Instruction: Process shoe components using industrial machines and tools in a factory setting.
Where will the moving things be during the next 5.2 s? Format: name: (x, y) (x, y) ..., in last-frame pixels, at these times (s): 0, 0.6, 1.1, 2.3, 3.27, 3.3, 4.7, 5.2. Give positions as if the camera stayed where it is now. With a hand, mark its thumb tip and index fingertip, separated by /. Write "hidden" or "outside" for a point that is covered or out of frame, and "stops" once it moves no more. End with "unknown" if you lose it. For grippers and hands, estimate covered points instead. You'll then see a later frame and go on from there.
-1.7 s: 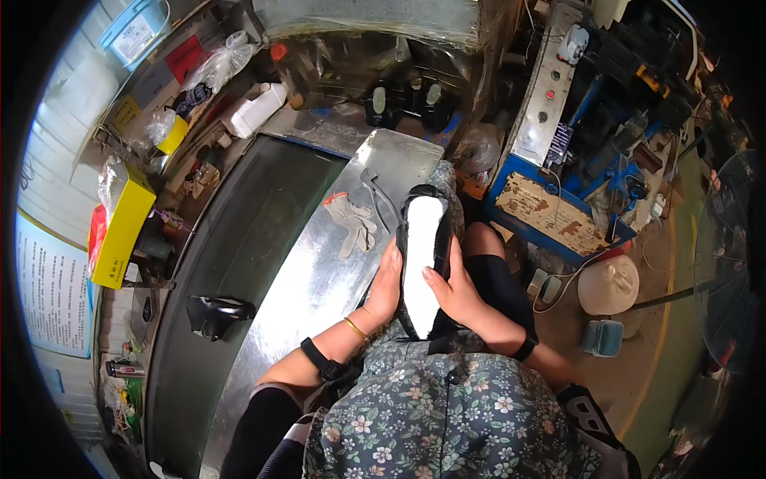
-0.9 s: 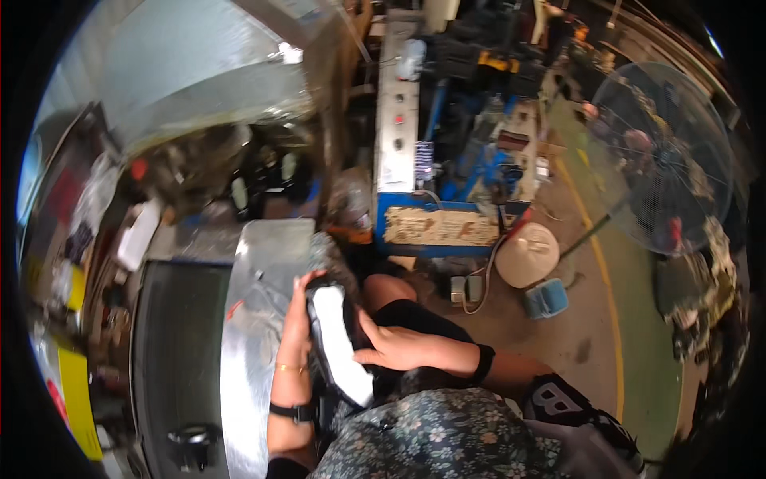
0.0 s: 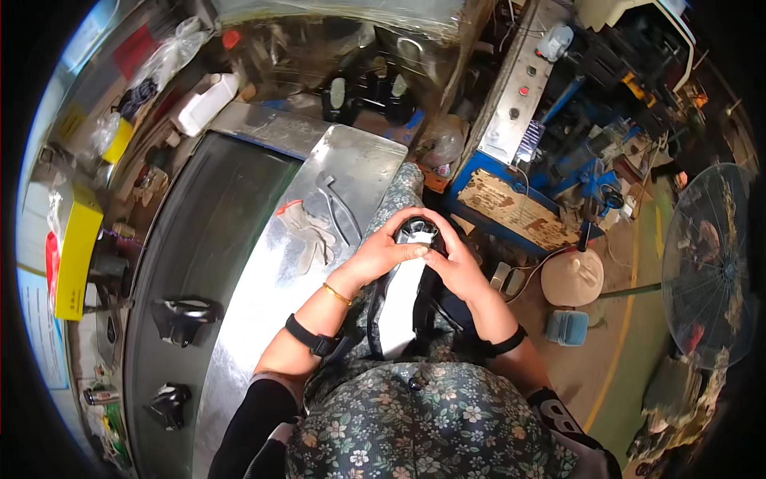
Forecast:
black leather shoe with white insole: (402, 291) (367, 291) (317, 327) (310, 324) (368, 107) stops
black leather shoe with white insole: (184, 320) (184, 320) (184, 320) (184, 320) (184, 320) (184, 320) (192, 245) (194, 267)
metal lasting pliers: (339, 207) (339, 207) (340, 200) (324, 233) (341, 191) stops
left hand: (424, 252)/(420, 210) (358, 344)/(340, 275) (325, 362)/(301, 323) (312, 356)/(296, 321) (299, 242)/(296, 216) (292, 250)/(286, 224) (231, 206)/(217, 214) (202, 281)/(196, 273)
right hand: (419, 249)/(419, 211) (416, 189)/(405, 183) (341, 212)/(342, 212) (347, 259)/(361, 258) (348, 130)/(381, 106) (345, 129)/(378, 104) (376, 286)/(370, 276) (374, 276)/(370, 270)

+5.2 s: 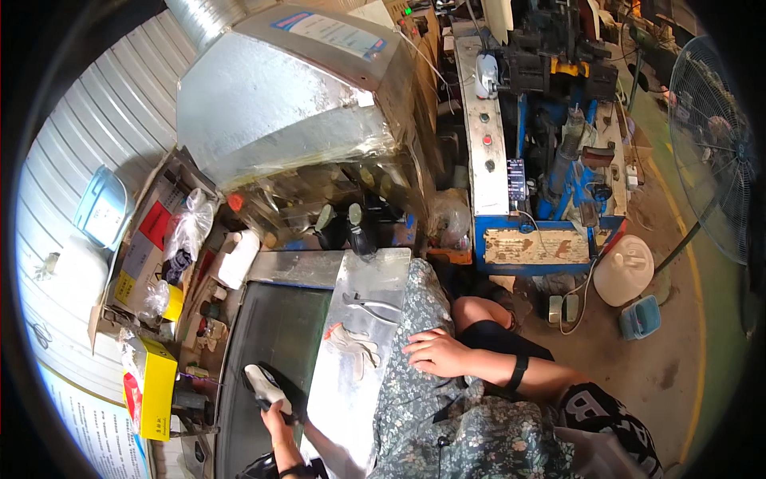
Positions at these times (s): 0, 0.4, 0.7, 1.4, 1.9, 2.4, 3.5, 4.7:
black leather shoe with white insole: (268, 393) (383, 366) (432, 371) (422, 358) (432, 368) (434, 359) (437, 367) (325, 405)
left hand: (279, 403)/(272, 398) (385, 424)/(362, 383) (428, 351)/(392, 310) (414, 323)/(398, 300) (417, 330)/(400, 314) (391, 326)/(396, 310) (433, 309)/(433, 299) (286, 382)/(282, 370)
right hand: (416, 364)/(411, 360) (370, 310)/(372, 284) (403, 348)/(395, 320) (442, 344)/(437, 331) (432, 343)/(438, 334) (442, 346)/(443, 326) (454, 303)/(444, 288) (395, 348)/(390, 348)

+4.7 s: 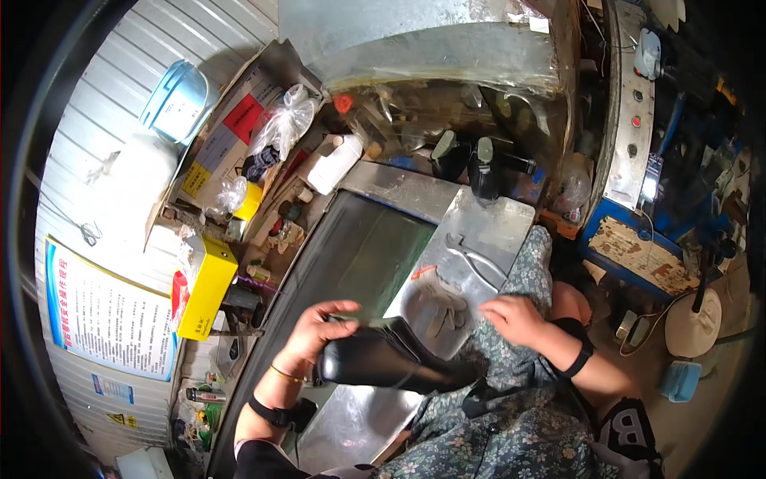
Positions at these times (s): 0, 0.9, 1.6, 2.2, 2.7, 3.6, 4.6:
black leather shoe with white insole: (483, 169) (483, 169) (468, 142) stops
black leather shoe with white insole: (389, 358) (447, 146) stops
black leather shoe with white insole: hidden hidden hidden (318, 342) (322, 334) (529, 391) (537, 356)
left hand: (356, 325)/(356, 307) (453, 159)/(439, 127) (479, 160)/(472, 134) (352, 330)/(328, 317) (320, 309)/(316, 316) (496, 301)/(496, 275) (533, 322)/(528, 273)
right hand: (485, 317)/(479, 314) (481, 341)/(472, 329) (480, 337)/(472, 326) (492, 320)/(486, 317) (486, 325)/(481, 320) (515, 338)/(528, 305) (543, 289)/(549, 282)

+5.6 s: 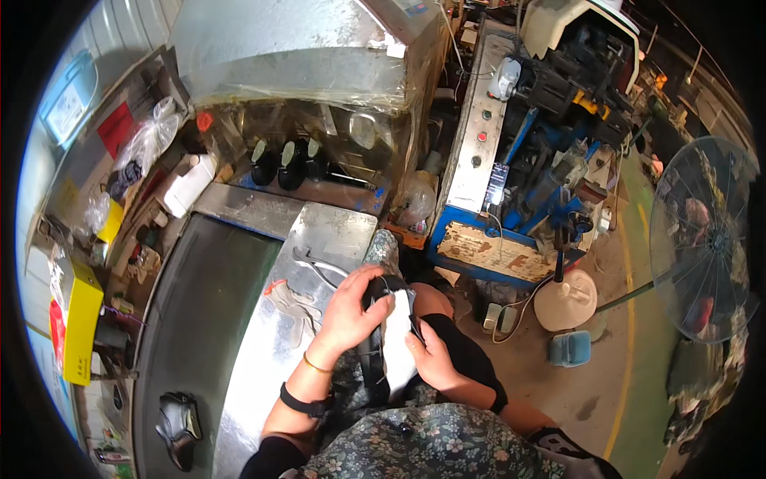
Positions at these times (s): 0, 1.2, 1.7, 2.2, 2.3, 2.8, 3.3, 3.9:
black leather shoe with white insole: (393, 338) (387, 343) (384, 346) (374, 338) (374, 338) (365, 339) (383, 349) (377, 352)
left hand: (390, 300)/(382, 271) (384, 302)/(365, 276) (362, 371)/(346, 338) (338, 300)/(335, 297) (351, 297)/(339, 301) (347, 335)/(328, 309) (373, 298)/(373, 282) (377, 320)/(359, 280)
right hand: (402, 328)/(404, 310) (400, 344)/(409, 314) (393, 338)/(392, 309) (384, 323)/(380, 306) (376, 320)/(381, 303) (375, 339)/(384, 307) (385, 287)/(362, 273) (372, 297)/(355, 283)

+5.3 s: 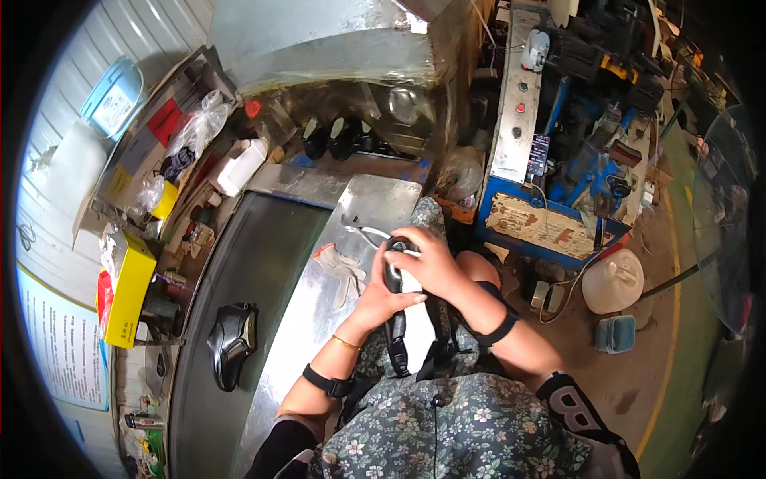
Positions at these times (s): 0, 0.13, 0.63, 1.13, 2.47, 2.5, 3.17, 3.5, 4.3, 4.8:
black leather shoe with white insole: (409, 305) (426, 305) (492, 313) (446, 215) (392, 139) stops
black leather shoe with white insole: (232, 344) (232, 344) (232, 344) (232, 344) (310, 279) (326, 275) (430, 307) (432, 303) stops
left hand: (426, 301)/(386, 244) (440, 310)/(403, 247) (479, 364)/(504, 312) (326, 331)/(324, 325) (298, 328)/(316, 315) (318, 324)/(337, 314) (424, 282)/(392, 238) (434, 277)/(409, 238) (428, 274)/(417, 244) (432, 267)/(423, 239)
right hand: (394, 256)/(396, 235) (440, 234)/(419, 231) (502, 286)/(494, 279) (495, 206)/(496, 196) (429, 241)/(422, 215) (430, 237)/(419, 205) (413, 271)/(403, 246) (427, 266)/(416, 243) (446, 279)/(447, 274) (456, 307)/(460, 283)

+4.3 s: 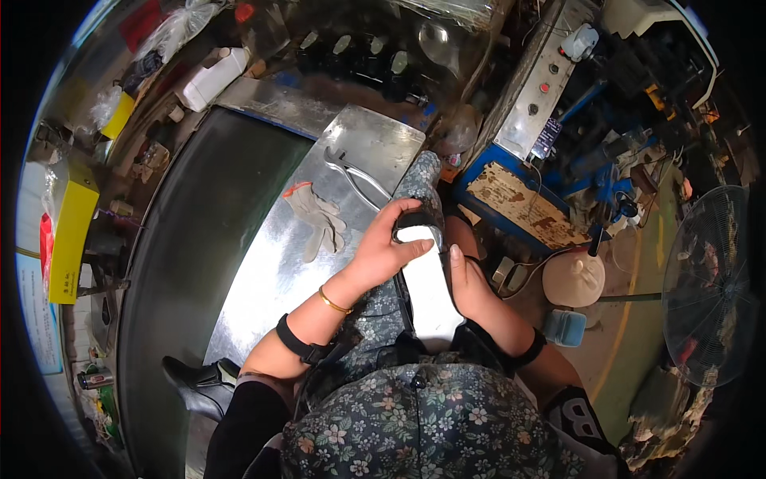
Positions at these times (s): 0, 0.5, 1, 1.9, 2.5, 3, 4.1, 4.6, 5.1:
black leather shoe with white insole: (426, 280) (429, 278) (400, 258) (409, 283) (372, 289) (290, 221) (350, 76) stops
black leather shoe with white insole: (201, 386) (201, 386) (201, 386) (201, 386) (201, 386) (201, 386) (217, 392) (210, 380) (424, 292)
left hand: (426, 245)/(419, 206) (432, 237)/(425, 201) (390, 210)/(378, 217) (410, 214)/(413, 194) (334, 192)/(352, 193) (248, 176)/(249, 154) (189, 381)/(193, 393) (190, 352)/(166, 336) (320, 336)/(346, 332)
right hand: (441, 251)/(438, 243) (449, 286)/(453, 258) (407, 265)/(437, 226) (422, 207)/(404, 204) (359, 271)/(356, 221) (385, 221)/(380, 211) (387, 232)/(379, 226) (379, 244)/(373, 238) (385, 180)/(380, 168)

